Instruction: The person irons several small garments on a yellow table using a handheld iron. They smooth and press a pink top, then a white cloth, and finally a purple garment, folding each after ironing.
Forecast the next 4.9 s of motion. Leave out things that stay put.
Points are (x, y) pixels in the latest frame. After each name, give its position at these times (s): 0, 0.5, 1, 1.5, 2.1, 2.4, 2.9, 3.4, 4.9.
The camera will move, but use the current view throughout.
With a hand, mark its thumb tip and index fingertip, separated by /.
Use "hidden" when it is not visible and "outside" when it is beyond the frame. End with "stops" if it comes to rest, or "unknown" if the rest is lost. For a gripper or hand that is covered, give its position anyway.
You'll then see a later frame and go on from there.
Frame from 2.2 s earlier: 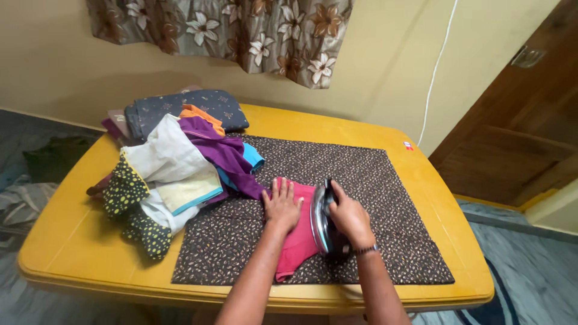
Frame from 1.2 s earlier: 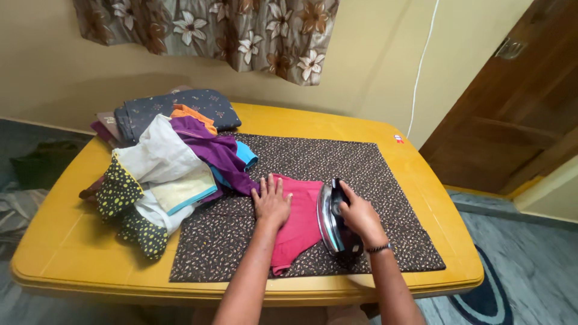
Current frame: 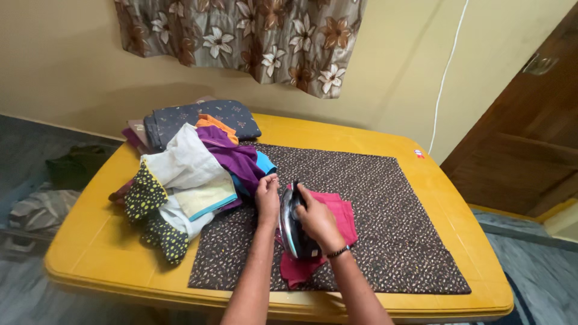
black and chrome iron: (296, 224) (313, 231) (335, 218) (363, 228) (402, 245) (402, 245) (402, 245) (396, 242) (328, 226)
pink top: (332, 219) (332, 219) (332, 219) (332, 219) (327, 229) (325, 235) (314, 220) (328, 233) (311, 226)
left hand: (275, 178)/(277, 175) (297, 185)/(300, 179) (318, 208)/(308, 193) (323, 212)/(308, 195) (303, 278)/(303, 270) (312, 285)/(312, 277) (341, 245)/(344, 229) (327, 234)/(328, 214) (315, 230)/(305, 210)
right hand: (300, 207)/(301, 185) (318, 213)/(317, 190) (342, 202)/(342, 181) (373, 215)/(370, 193) (351, 252)/(348, 232) (330, 265)/(321, 248) (327, 224)/(324, 226) (397, 231)/(411, 224) (334, 213)/(334, 187)

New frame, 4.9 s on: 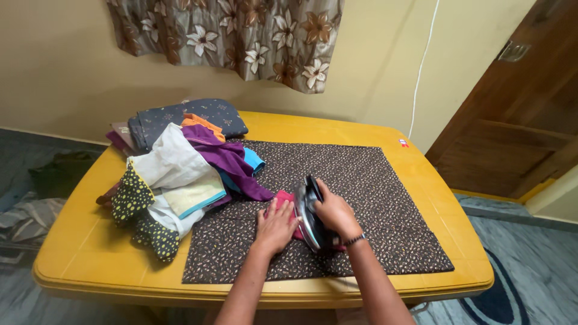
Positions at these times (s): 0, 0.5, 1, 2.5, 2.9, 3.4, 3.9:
black and chrome iron: (313, 216) (330, 223) (402, 243) (308, 225) (321, 210) (378, 241) (415, 246)
pink top: (294, 217) (294, 217) (310, 221) (298, 238) (298, 238) (314, 232) (320, 231)
left hand: (301, 220)/(291, 202) (305, 246)/(291, 202) (302, 232)/(315, 216) (284, 224)/(280, 218) (284, 225)/(281, 220) (295, 222)/(285, 210) (319, 226)/(315, 221)
right hand: (319, 203)/(318, 178) (337, 211)/(338, 185) (411, 233)/(416, 208) (316, 217)/(312, 191) (327, 199)/(327, 176) (387, 233)/(385, 208) (421, 235)/(423, 212)

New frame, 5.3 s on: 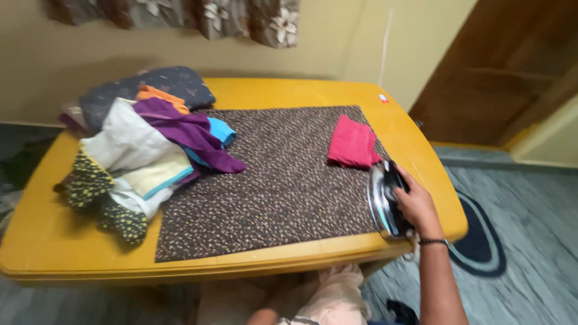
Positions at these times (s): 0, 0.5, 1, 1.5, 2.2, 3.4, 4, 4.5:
black and chrome iron: (387, 200) (387, 204) (385, 203) (388, 203) (386, 204) (395, 213) stops
white blouse with blue-trimmed sleeves: (135, 153) (135, 153) (137, 151) (137, 88) (259, 215) (257, 229) (261, 237) (252, 236)
left hand: (312, 272)/(316, 258) (272, 263)/(277, 244) (125, 128)/(105, 117) (82, 52)/(89, 33) (220, 237)/(218, 226) (85, 181)/(71, 175) (143, 185)/(139, 181) (117, 189)/(120, 187)
right hand: (397, 191)/(398, 168) (394, 195)/(397, 172) (392, 192)/(397, 168) (394, 192)/(399, 169) (391, 184)/(404, 169) (400, 163)/(403, 153) (301, 175)/(297, 166) (282, 189)/(285, 186)

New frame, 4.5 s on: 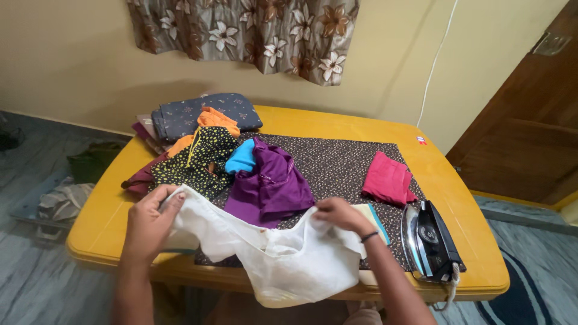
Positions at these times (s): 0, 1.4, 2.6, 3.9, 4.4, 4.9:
white blouse with blue-trimmed sleeves: (284, 257) (332, 290) (348, 288) (353, 260) (358, 166) (346, 194)
left hand: (182, 195)/(183, 194) (331, 246)/(333, 246) (348, 229)/(350, 215) (323, 200)/(317, 194) (352, 106)/(346, 106) (302, 211)/(310, 202)
right hand: (316, 216)/(319, 214) (345, 245)/(349, 238) (370, 266)/(372, 229) (458, 235)/(463, 213) (465, 144)/(458, 142) (389, 252)/(389, 243)

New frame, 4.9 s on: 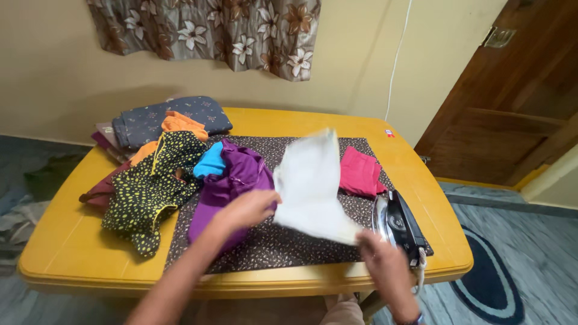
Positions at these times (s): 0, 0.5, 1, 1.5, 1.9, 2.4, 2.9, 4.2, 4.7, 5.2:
black and chrome iron: (397, 226) (397, 226) (397, 226) (397, 226) (390, 225) (380, 216) (291, 187) (309, 177) (314, 189) (311, 237)
white blouse with blue-trimmed sleeves: (312, 190) (310, 209) (309, 210) (310, 206) (307, 206) (301, 210) stops
purple garment: (235, 185) (218, 190) (190, 188) stops
left hand: (273, 210)/(280, 201) (206, 184)/(211, 181) (261, 187)/(264, 182) (266, 181)/(256, 171) (294, 245)/(292, 241) (288, 235)/(285, 234) (287, 236)/(280, 238) (286, 181)/(277, 166) (287, 180)/(278, 165) (291, 186)/(286, 166)
right hand: (359, 244)/(358, 235) (342, 284)/(338, 276) (340, 288)/(335, 277) (339, 289)/(334, 275) (393, 228)/(410, 212) (388, 216)/(395, 189) (295, 181)/(290, 160) (314, 169)/(313, 148) (319, 181)/(318, 158) (319, 230)/(322, 199)

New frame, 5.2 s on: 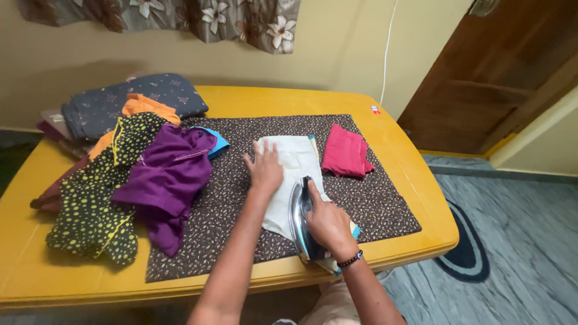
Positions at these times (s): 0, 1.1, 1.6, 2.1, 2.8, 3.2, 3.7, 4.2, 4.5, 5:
black and chrome iron: (306, 220) (365, 252) (398, 228) (398, 228) (398, 228) (398, 228) (398, 228) (390, 229) (398, 229) (294, 195)
left hand: (279, 164)/(273, 143) (289, 209)/(274, 186) (267, 234)/(268, 216) (284, 235)/(281, 214) (287, 254)/(280, 232) (290, 253)/(284, 232) (296, 251)/(293, 247) (309, 189)/(304, 171) (308, 183)/(301, 162) (288, 249)/(285, 240)
right hand: (313, 211)/(315, 179) (377, 244)/(381, 211) (331, 256)/(342, 235) (344, 253)/(343, 245) (316, 180)/(314, 169) (278, 183)/(277, 166) (276, 177)/(277, 157) (390, 209)/(410, 194) (397, 218)/(401, 198) (297, 184)/(296, 159)

